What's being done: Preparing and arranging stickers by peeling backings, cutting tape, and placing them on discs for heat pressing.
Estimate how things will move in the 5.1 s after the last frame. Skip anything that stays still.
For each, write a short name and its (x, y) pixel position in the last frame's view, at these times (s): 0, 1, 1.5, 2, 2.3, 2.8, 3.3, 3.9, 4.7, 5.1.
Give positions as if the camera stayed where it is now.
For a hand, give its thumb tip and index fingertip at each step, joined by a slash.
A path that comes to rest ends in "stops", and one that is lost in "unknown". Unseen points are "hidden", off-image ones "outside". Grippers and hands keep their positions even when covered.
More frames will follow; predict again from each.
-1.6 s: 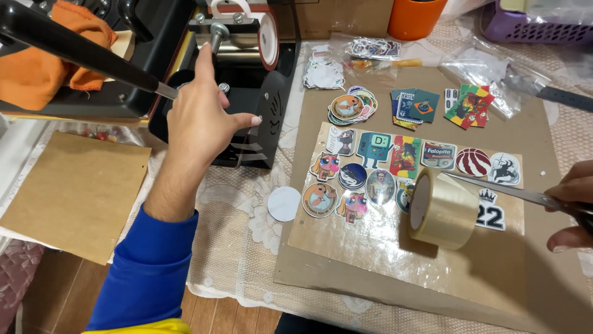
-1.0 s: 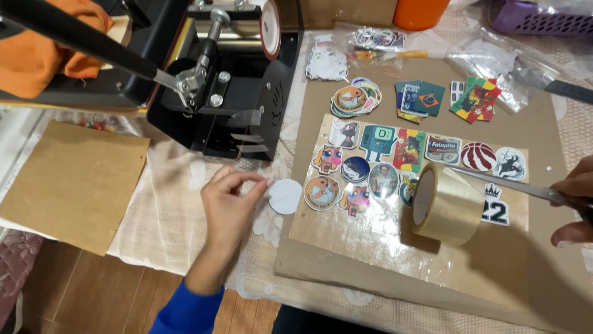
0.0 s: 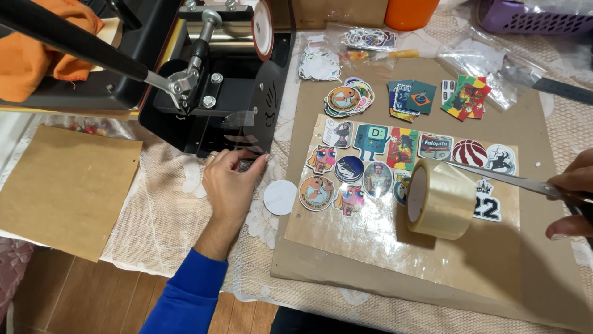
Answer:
roll of clear packing tape: hidden (442, 198) (440, 198) (440, 197) (439, 196) (450, 210) (458, 206) (436, 227) (434, 246) (428, 250)
black-handled scissors: hidden (550, 189) (549, 190) (550, 187) (550, 186) (545, 185) outside (485, 235) (558, 273) (561, 249)
narrow strip of clear tape: (250, 160) (247, 162) (250, 174) (249, 154) stops
left hand: (266, 157)/(252, 157) (261, 160)/(250, 153) (266, 170)/(258, 170) (266, 156)/(241, 157) (268, 170)/(234, 166) (479, 187)/(485, 164) (471, 173)/(469, 174) (480, 168)/(476, 173) (497, 200)/(491, 201) (494, 199)/(488, 200)

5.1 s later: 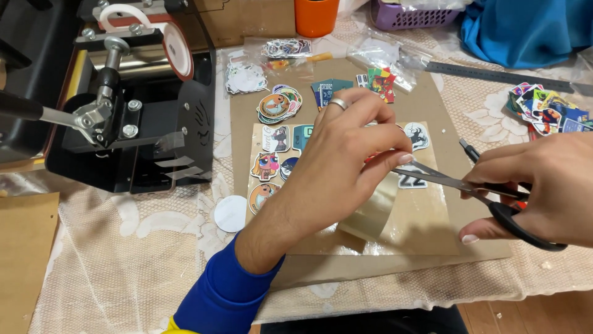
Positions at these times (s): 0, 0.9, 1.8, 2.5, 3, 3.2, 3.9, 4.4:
roll of clear packing tape: (369, 212) (369, 209) (369, 202) (368, 203) (370, 203) (370, 205) (373, 200) (373, 199)
black-handled scissors: (471, 187) (473, 185) (490, 191) (463, 187) (460, 180) (457, 180) (453, 184) (451, 184)
narrow strip of clear tape: hidden hidden (426, 91) (428, 91) (445, 70) (451, 75) (440, 66) (440, 66)
left hand: (407, 153)/(404, 155) (411, 150)/(411, 134) (382, 154)/(416, 99) (380, 152)/(417, 96) (379, 161)/(428, 77) (372, 164)/(431, 87) (385, 153)/(425, 78) (376, 156)/(425, 80)
right hand: (461, 236)/(468, 201) (471, 231)/(468, 188) (491, 246)/(494, 200) (460, 233)/(467, 201) (457, 214)/(466, 185) (457, 205)/(468, 183) (453, 224)/(458, 193) (449, 221)/(451, 191)

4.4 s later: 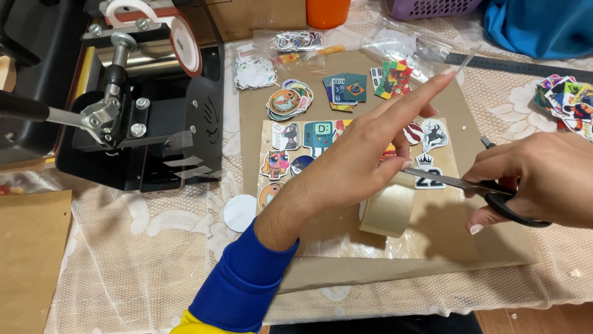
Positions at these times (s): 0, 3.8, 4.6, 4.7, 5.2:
roll of clear packing tape: (387, 206) (398, 191) (399, 203) stops
black-handled scissors: (471, 186) (467, 171) (467, 163) (477, 160) (442, 201)
narrow strip of clear tape: (464, 62) (67, 180) hidden hidden hidden
left hand: (391, 159)/(448, 78) (140, 207)/(126, 226) (402, 170)/(408, 163) (402, 171)/(407, 165) (402, 160)/(400, 160)
right hand: (468, 226)/(470, 194) (471, 203)/(470, 173) (486, 163)/(480, 150) (510, 156)/(493, 142) (405, 229)/(431, 207)

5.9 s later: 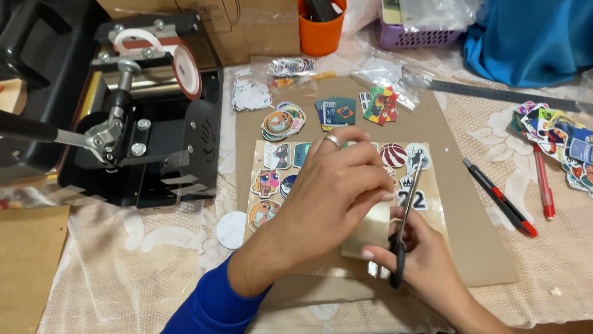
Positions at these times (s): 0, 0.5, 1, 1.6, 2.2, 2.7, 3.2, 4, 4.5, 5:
roll of clear packing tape: (368, 227) (366, 225) (364, 223) (364, 225) (368, 219) (367, 214) (366, 214) (372, 215) stops
black-handled scissors: (402, 227) (455, 213) (443, 198) (448, 199) (440, 188) (464, 195) (440, 191) (442, 183) (469, 196) (439, 190)
wide piece of clear tape: hidden hidden hidden hidden (399, 106) (396, 96) (395, 97) (405, 88) (396, 83) (394, 84)
left hand: (393, 189)/(389, 191) (388, 182)/(386, 182) (388, 181)/(387, 180) (389, 175)/(388, 175) (367, 184)/(391, 112) (376, 178)/(386, 103) (371, 174)/(386, 105) (366, 181)/(396, 97) (372, 175)/(387, 95) (380, 177)/(385, 97)
right hand: (367, 250)/(387, 218) (464, 265)/(460, 219) (451, 248)/(445, 200) (452, 239)/(444, 199) (448, 207)/(448, 180) (472, 244)/(467, 200) (447, 232)/(441, 197) (446, 208)/(447, 178) (478, 240)/(472, 198) (442, 228)/(439, 200)

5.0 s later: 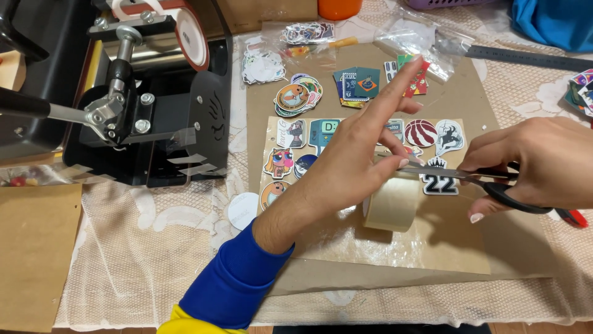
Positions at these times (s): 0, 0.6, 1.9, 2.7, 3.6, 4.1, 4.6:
roll of clear packing tape: (391, 200) (392, 199) (400, 188) (401, 184) (529, 99) outside outside
black-handled scissors: (468, 175) (472, 172) (562, 137) stops
wide piece of clear tape: (425, 49) (417, 35) (399, 33) (403, 37) outside outside hidden
small strip of clear tape: hidden hidden (424, 43) (430, 49) outside outside (210, 102)
thin strip of clear tape: hidden hidden hidden hidden (498, 133) (410, 104) outside
left hand: (401, 161)/(414, 66) (393, 165)/(412, 49) (391, 149)/(420, 54) (390, 147)/(429, 57) (324, 195)/outside (272, 203)/outside unknown
right hand: (468, 217)/(466, 186) (470, 205)/(468, 175) (417, 163)/(428, 154) (420, 164)/(434, 159) (499, 116)/(524, 127) (404, 28)/(399, 20) (216, 90)/(222, 98)

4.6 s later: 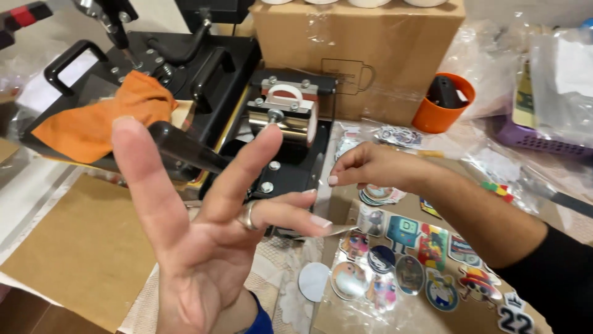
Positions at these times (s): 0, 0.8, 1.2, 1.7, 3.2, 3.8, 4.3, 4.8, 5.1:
wide piece of clear tape: (120, 104) (78, 99) (164, 84) (345, 135) (299, 181) (315, 180) (329, 179) stops
thin strip of clear tape: (341, 228) (260, 196) (310, 166) hidden (277, 167) (510, 267) outside outside (525, 328)
left hand: outside/(132, 144) (126, 263)/(151, 147) (186, 287)/(210, 105) (242, 251)/(339, 149) (200, 293)/(230, 148) outside/(482, 200) outside/(499, 256) outside (517, 324)/(511, 321)
right hand: (333, 183)/(334, 188) (313, 182)/(328, 193) (370, 144)/(339, 140) (382, 162)/(362, 126) (324, 167)/(330, 167) (494, 259)/(504, 255) outside outside outside/(531, 324)

